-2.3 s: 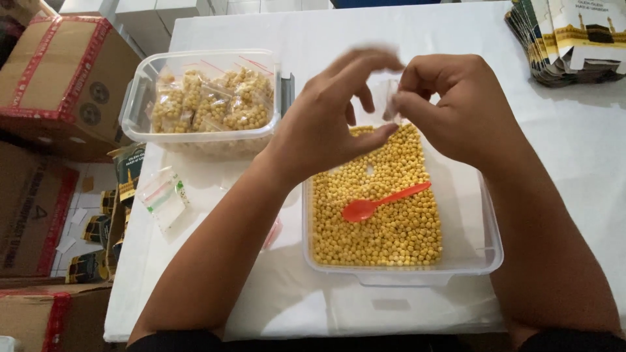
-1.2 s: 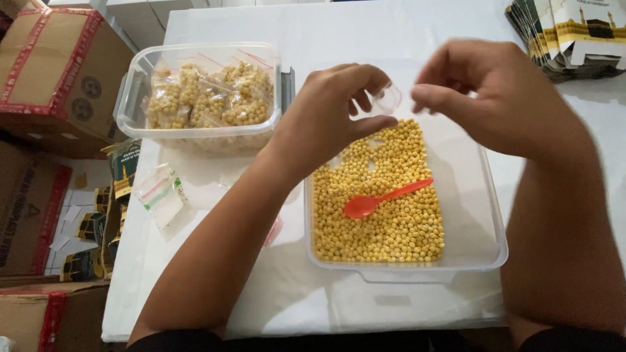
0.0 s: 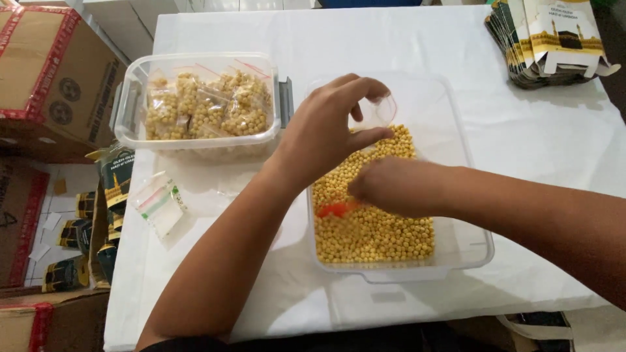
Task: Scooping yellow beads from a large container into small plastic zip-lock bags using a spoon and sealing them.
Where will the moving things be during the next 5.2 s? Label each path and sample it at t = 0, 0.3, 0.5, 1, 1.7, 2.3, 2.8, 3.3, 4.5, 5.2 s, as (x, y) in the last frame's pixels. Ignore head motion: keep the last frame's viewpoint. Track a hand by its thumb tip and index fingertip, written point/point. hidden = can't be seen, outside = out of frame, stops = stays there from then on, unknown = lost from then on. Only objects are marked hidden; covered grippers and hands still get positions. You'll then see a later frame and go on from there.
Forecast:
red plastic spoon: (350, 206) (370, 208) (380, 212) (460, 138) (457, 113) (378, 225) (404, 203) (481, 109) (406, 183) (407, 195)
small clear zip-lock bag: (381, 110) (383, 112) (381, 115) (379, 128) (379, 131) (379, 101) (385, 109) (383, 129) (380, 110) (376, 109)
left hand: (390, 137)/(384, 98) (393, 135)/(385, 98) (393, 141)/(387, 104) (398, 147)/(393, 119) (399, 154)/(396, 122) (396, 111)/(378, 94) (405, 128)/(388, 102) (403, 149)/(393, 118) (395, 128)/(382, 95) (399, 124)/(382, 98)
right hand: (386, 192)/(381, 205) (381, 200)/(400, 208) (391, 202)/(419, 207) (479, 133)/(493, 145) (477, 103)/(507, 121) (411, 210)/(401, 226) (408, 195)/(421, 209) (501, 103)/(493, 104) (427, 174)/(422, 182) (415, 187)/(424, 198)

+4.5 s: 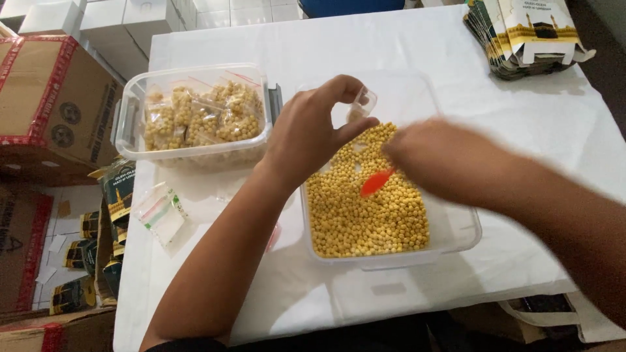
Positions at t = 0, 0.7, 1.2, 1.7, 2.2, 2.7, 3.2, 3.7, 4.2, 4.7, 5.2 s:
red plastic spoon: (388, 173) (388, 183) (452, 102) (434, 92) (405, 157) (375, 202) (439, 122) (426, 85) (366, 210) (372, 204) (372, 204)
small clear zip-lock bag: (360, 108) (354, 106) (359, 119) (362, 121) (361, 108) (352, 99) (355, 119) (355, 122) (347, 115) (343, 112) (357, 105)
left hand: (375, 123)/(360, 94) (376, 119)/(358, 95) (383, 138)/(366, 107) (383, 140)/(369, 111) (376, 127)/(362, 97) (370, 108)/(355, 93) (377, 135)/(362, 108) (377, 136)/(363, 110) (380, 141)/(350, 102) (378, 132)/(346, 90) (354, 90)/(347, 95)
right hand: (410, 165)/(406, 174) (399, 178)/(408, 188) (471, 99)/(466, 102) (455, 82)/(471, 97) (428, 148)/(433, 168) (385, 196)/(401, 208) (454, 122)/(454, 123) (449, 78)/(473, 84) (373, 203)/(393, 210) (362, 108)/(363, 114) (368, 93)/(367, 93)

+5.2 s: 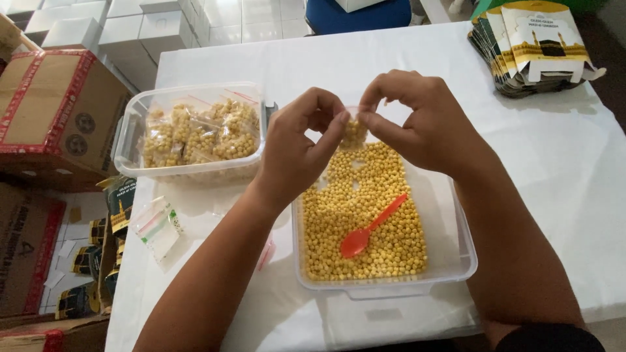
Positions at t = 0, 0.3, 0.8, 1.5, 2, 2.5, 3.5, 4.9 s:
small clear zip-lock bag: (353, 129) (359, 133) (353, 120) (357, 127) (356, 131) (345, 125) (201, 63) hidden
left hand: (350, 115)/(343, 120) (354, 118)/(348, 118) (341, 108)/(339, 115) (349, 115)/(344, 120) (347, 118)/(342, 124) (331, 110)/(329, 120) (197, 55)/(156, 10) (226, 265)/(233, 260)
right hand: (365, 117)/(365, 117) (362, 116)/(363, 118) (363, 105)/(369, 107) (355, 113)/(361, 116) (358, 119)/(362, 119) (364, 114)/(371, 118) (354, 116)/(364, 125) (355, 128)/(364, 134)

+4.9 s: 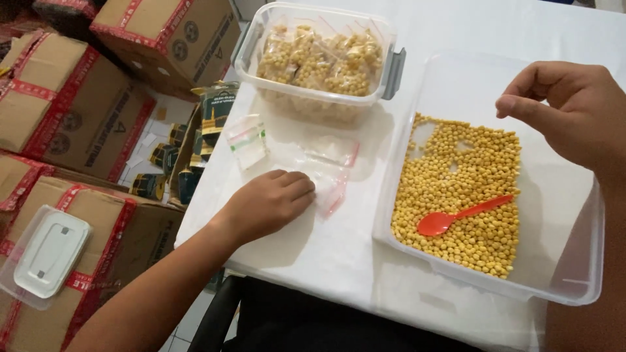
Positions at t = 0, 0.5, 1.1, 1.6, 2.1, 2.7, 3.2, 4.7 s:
small clear zip-lock bag: (321, 191) (320, 189) (319, 179) (521, 112) (542, 87) (543, 89) (537, 89) (543, 89)
left hand: (301, 196)/(309, 193) (309, 201)/(318, 178) (299, 170)/(302, 167) (554, 97)/(549, 101) (572, 86)/(514, 92) (587, 80)/(549, 96) (534, 84)/(523, 90) (537, 107)/(573, 70)
right hand: (498, 100)/(504, 110) (495, 102)/(501, 113) (491, 111)/(497, 120) (540, 109)/(537, 128) (544, 91)/(555, 107) (535, 102)/(546, 112) (565, 91)/(577, 106) (548, 85)/(608, 62)

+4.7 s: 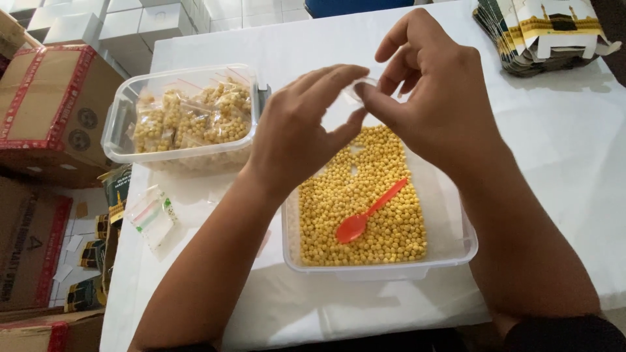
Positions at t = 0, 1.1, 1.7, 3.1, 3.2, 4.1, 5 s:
red plastic spoon: (369, 213) (345, 223) (407, 173) (354, 237) (357, 227) (438, 114) (425, 117)
small clear zip-lock bag: (360, 93) (355, 100) (357, 129) (344, 89) (346, 91) (359, 134) (362, 137)
left hand: (363, 108)/(365, 74) (364, 112)/(359, 83) (369, 141)/(368, 114) (349, 92)/(347, 71) (353, 96)/(348, 73) (367, 146)/(375, 119) (372, 150)/(378, 123)
right hand: (354, 91)/(382, 63) (356, 212)/(360, 225) (424, 170)/(420, 179) (368, 229)/(379, 239) (368, 223)/(384, 229) (459, 109)/(455, 113) (450, 111)/(460, 122)

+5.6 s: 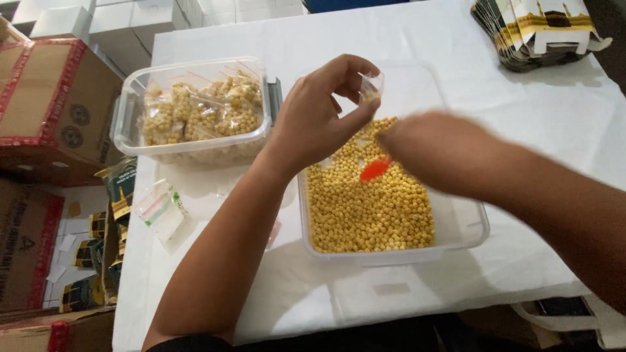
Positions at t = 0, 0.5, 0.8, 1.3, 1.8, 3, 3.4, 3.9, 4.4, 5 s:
red plastic spoon: (385, 162) (377, 195) (430, 137) (437, 93) (384, 197) (373, 206) stops
small clear zip-lock bag: (371, 92) (365, 89) (366, 97) (371, 123) (374, 104) (372, 96) (372, 97) (355, 69) (146, 104) hidden
left hand: (374, 101)/(374, 80) (376, 99)/(371, 77) (379, 108)/(376, 86) (382, 134)/(386, 105) (385, 113)/(365, 95) (368, 78)/(364, 81) (363, 81)/(362, 87) (363, 88)/(339, 32) (126, 65)/(65, 45) (206, 160)/(187, 131)
right hand: (398, 158)/(400, 162) (385, 193)/(398, 193) (443, 135)/(451, 140) (466, 82)/(480, 97) (392, 184)/(410, 198) (372, 78)/(378, 77) (381, 85)/(388, 85) (390, 48)/(398, 78) (353, 99)/(369, 107) (356, 98)/(372, 114)

